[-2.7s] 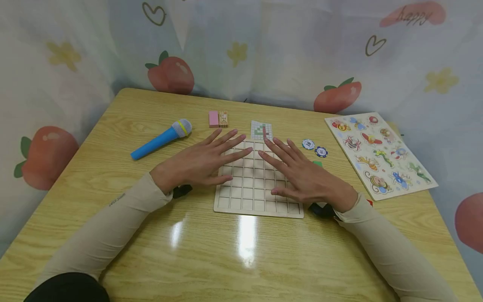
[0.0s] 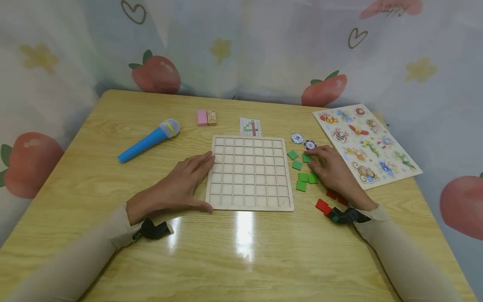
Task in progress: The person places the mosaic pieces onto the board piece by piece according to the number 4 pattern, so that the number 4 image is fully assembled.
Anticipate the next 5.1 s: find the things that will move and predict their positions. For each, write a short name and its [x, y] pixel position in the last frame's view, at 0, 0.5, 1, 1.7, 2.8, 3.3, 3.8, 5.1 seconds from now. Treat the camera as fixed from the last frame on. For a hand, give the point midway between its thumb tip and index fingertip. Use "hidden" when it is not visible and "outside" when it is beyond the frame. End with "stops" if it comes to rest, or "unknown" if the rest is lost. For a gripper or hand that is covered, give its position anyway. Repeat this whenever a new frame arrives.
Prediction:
dark green square tile: [306, 158] [307, 158] [306, 159] [293, 150] [259, 143] stops
left hand: [215, 183] [214, 161] [214, 158] unknown
right hand: [309, 159] [309, 159] [310, 159] [295, 151] [260, 143] [260, 141] [309, 140] [321, 171]

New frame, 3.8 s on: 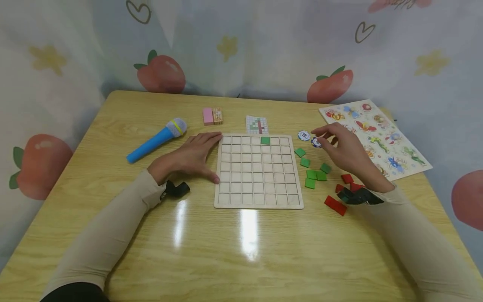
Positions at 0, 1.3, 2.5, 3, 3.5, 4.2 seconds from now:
dark green square tile: [325, 169] [325, 168] [269, 149] [256, 149] stops
right hand: [316, 137] [328, 168] [273, 150] [259, 149] [259, 150] [326, 165]

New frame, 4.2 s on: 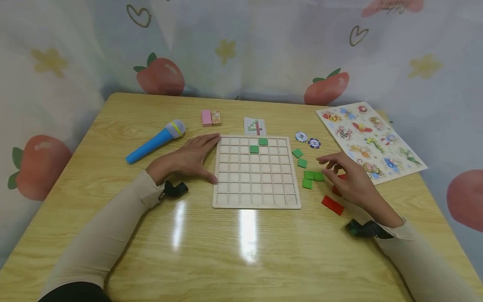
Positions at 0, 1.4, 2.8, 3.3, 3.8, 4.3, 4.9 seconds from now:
light green square tile: [318, 176] [319, 175] [249, 158] [244, 158] stops
right hand: [322, 166] [325, 177] [254, 159] [248, 160] [256, 154] [313, 179] [312, 185]

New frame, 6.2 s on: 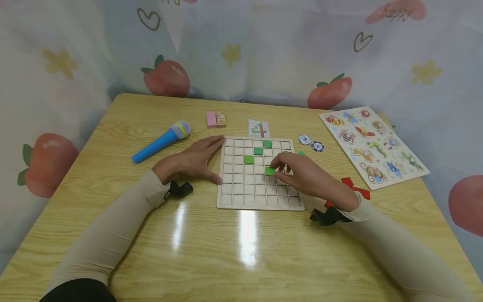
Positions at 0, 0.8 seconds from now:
light green square tile: [270, 171] [236, 167]
right hand: [275, 174] [241, 172]

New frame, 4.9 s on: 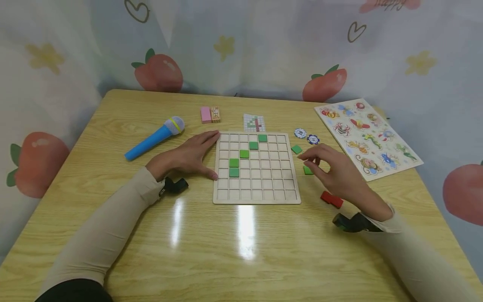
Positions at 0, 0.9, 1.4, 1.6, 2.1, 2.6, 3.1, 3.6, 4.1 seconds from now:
light green square tile: [308, 170] [308, 170] [308, 172] [299, 171] [261, 170] [244, 172] stops
right hand: [304, 163] [314, 171] [312, 173] [302, 173] [265, 174] [248, 179] [267, 162] [307, 145] [301, 148]

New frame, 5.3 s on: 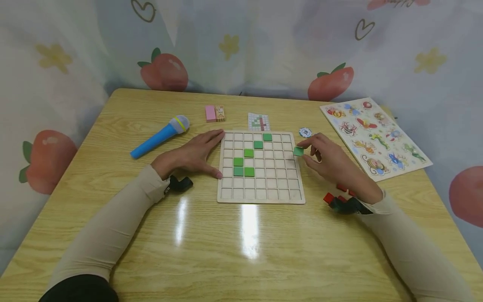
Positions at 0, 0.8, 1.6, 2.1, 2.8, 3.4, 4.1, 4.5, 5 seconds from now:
dark green square tile: [298, 152] [259, 172] stops
red square tile: [367, 186] [367, 186] [367, 186] [367, 186] [368, 185] [372, 178] [320, 154] [288, 147] [269, 144]
right hand: [302, 153] [263, 175] [299, 165] [384, 178] [374, 187] [379, 182] [325, 157] [292, 148] [273, 146]

